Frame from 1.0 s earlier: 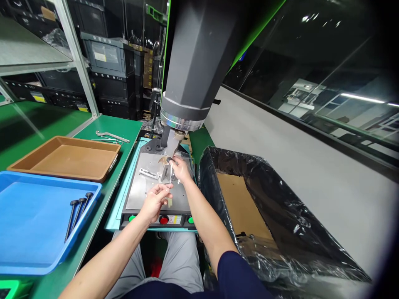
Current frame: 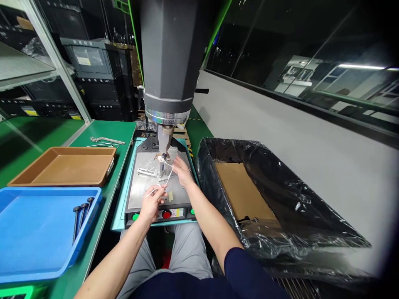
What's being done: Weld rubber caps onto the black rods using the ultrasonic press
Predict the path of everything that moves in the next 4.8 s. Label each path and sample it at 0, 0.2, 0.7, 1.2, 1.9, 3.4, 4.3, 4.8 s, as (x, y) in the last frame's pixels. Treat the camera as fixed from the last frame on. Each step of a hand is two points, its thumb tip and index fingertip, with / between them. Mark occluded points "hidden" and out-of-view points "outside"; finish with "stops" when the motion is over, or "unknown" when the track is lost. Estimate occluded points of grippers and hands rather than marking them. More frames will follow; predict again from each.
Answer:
left hand: (165, 188)/(161, 191) (163, 187)/(159, 190) (159, 188)/(155, 190) (156, 188)/(152, 189) (164, 201)/(160, 197) (134, 216)/(126, 207) (152, 184)/(151, 185) (150, 172)/(148, 173)
right hand: (172, 164)/(175, 156) (168, 164)/(172, 155) (167, 173)/(169, 162) (167, 172)/(167, 161) (173, 206)/(167, 203) (195, 213)/(203, 201) (164, 176)/(166, 165) (162, 155)/(163, 153)

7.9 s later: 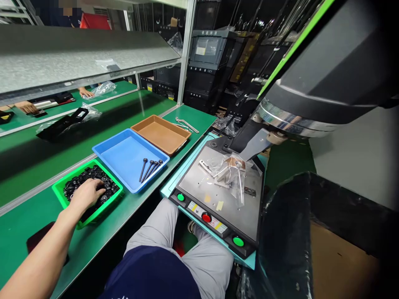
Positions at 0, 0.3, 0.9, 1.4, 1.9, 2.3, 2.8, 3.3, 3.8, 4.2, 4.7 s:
black rod: hidden hidden hidden (200, 221) (200, 223) (203, 221) (206, 227) (208, 233) (207, 235) (205, 234) (208, 219)
bunch of black rods: (152, 169) (152, 169) (152, 169) (152, 169) (152, 169) (152, 169) (149, 167) (143, 160) (152, 158) (144, 159) (142, 163)
small black rubber cap: hidden hidden (137, 181) (193, 211) (199, 214) (201, 214) (203, 220) (206, 227) (205, 229) (204, 227) (207, 212)
left hand: (104, 188)/(103, 185) (100, 188)/(101, 187) (139, 187)/(138, 178) (190, 212)/(192, 204) (196, 213)/(197, 209) (186, 204)/(189, 195) (154, 173)/(145, 168) (141, 166)/(136, 164) (157, 162)/(157, 153) (153, 161)/(150, 156) (189, 186)/(191, 176)

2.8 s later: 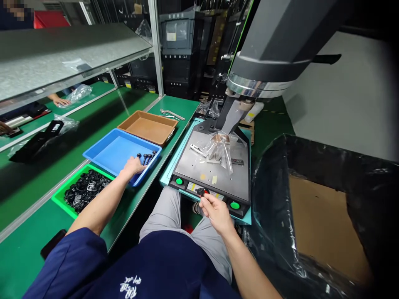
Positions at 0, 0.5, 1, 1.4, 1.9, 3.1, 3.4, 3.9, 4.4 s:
black rod: (203, 198) (207, 203) (206, 206) (204, 205) (205, 191) (214, 163) (230, 164) (222, 156) (225, 139)
bunch of black rods: (144, 161) (137, 156) (145, 152) (137, 155) (135, 158) stops
small black rubber cap: (200, 192) (205, 198) (204, 200) (203, 199) (202, 184) (211, 160) (215, 155) (223, 147) (225, 135)
clear plastic film: (219, 151) (219, 151) (219, 151) (219, 151) (219, 151) (217, 149) (220, 147) (218, 142) (218, 140)
left hand: (149, 166)/(140, 163) (136, 162)/(131, 161) (150, 155)/(149, 147) (146, 155)/(143, 151) (182, 166)/(182, 158) (198, 154)/(200, 156) (197, 150)/(198, 151) (202, 146)/(200, 148) (207, 145)/(204, 147)
right hand: (201, 196)/(200, 202) (205, 204)/(202, 205) (205, 204)/(202, 206) (204, 205)/(201, 207) (201, 190)/(199, 191) (210, 161)/(213, 155) (228, 159)/(235, 153) (221, 146)/(222, 142) (222, 136)/(223, 133)

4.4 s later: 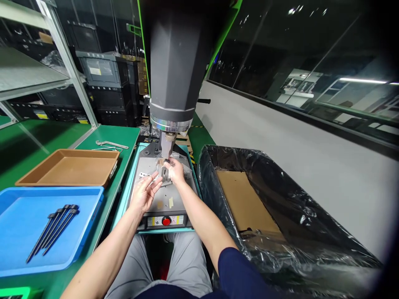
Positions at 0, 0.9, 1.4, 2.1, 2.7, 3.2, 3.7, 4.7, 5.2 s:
clear plastic film: (161, 169) (167, 172) (169, 172) (170, 171) (168, 172) (168, 172) (168, 172) (163, 174) (161, 172)
left hand: (153, 177)/(150, 179) (154, 184)/(151, 187) (153, 187)/(151, 191) (148, 188)/(146, 189) (132, 219)/(122, 211) (135, 220)/(126, 212) (136, 220)/(131, 210) (152, 180)/(153, 180) (152, 175)/(153, 176)
right hand: (165, 162)/(165, 159) (178, 169)/(180, 162) (189, 173)/(192, 170) (188, 177)/(191, 175) (201, 212)/(206, 204) (196, 219)/(204, 208) (195, 219)/(203, 208) (151, 194)/(149, 191) (164, 164)/(167, 159)

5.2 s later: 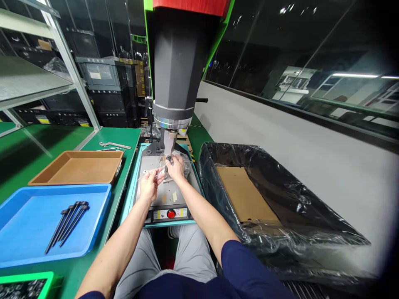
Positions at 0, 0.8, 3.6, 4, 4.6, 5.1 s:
black rod: (168, 164) (171, 201) (82, 222) stops
black rod: hidden hidden hidden hidden (242, 191) (156, 221)
small black rubber cap: (169, 158) (177, 189) (91, 205) stops
small black rubber cap: hidden hidden hidden hidden (72, 244) (148, 209)
left hand: (157, 170)/(157, 171) (161, 185)/(163, 189) outside outside (74, 242)/(71, 241) (146, 209)/(143, 205)
right hand: (167, 161)/(169, 156) (179, 192)/(177, 189) unknown

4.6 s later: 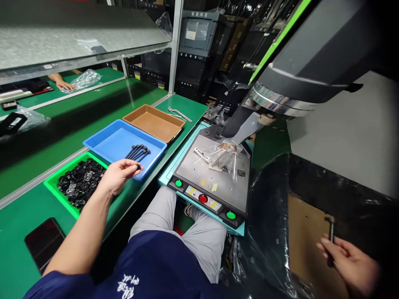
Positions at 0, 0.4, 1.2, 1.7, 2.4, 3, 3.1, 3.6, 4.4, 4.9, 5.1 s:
black rod: (330, 239) (198, 192) (198, 192) (200, 195) (213, 213) (217, 178) (217, 174) (234, 159) (232, 149) stops
small black rubber cap: (138, 167) (195, 178) (193, 180) (194, 183) (210, 193) (220, 165) (224, 162) (233, 155) (234, 145) stops
clear plastic film: (226, 158) (226, 158) (226, 158) (226, 158) (226, 158) (228, 154) (229, 153) (231, 150) (230, 148) (233, 152) (234, 151)
left hand: (140, 167)/(138, 165) (193, 177)/(191, 173) (191, 181)/(190, 177) (192, 184)/(190, 177) (209, 195)/(209, 192) (213, 158)/(209, 156) (213, 157)/(209, 156) (217, 156)/(215, 156) (218, 153)/(214, 154) (221, 156)/(216, 159) (221, 158)/(216, 161)
right hand: (314, 226)/(315, 231) (196, 200)/(189, 198) (201, 200)/(191, 198) (202, 203)/(192, 201) (214, 192)/(207, 192) (219, 165)/(218, 163) (222, 162)/(221, 160) (230, 158)/(232, 152) (235, 144)/(231, 144) (254, 150)/(253, 147) (276, 155)/(257, 152)

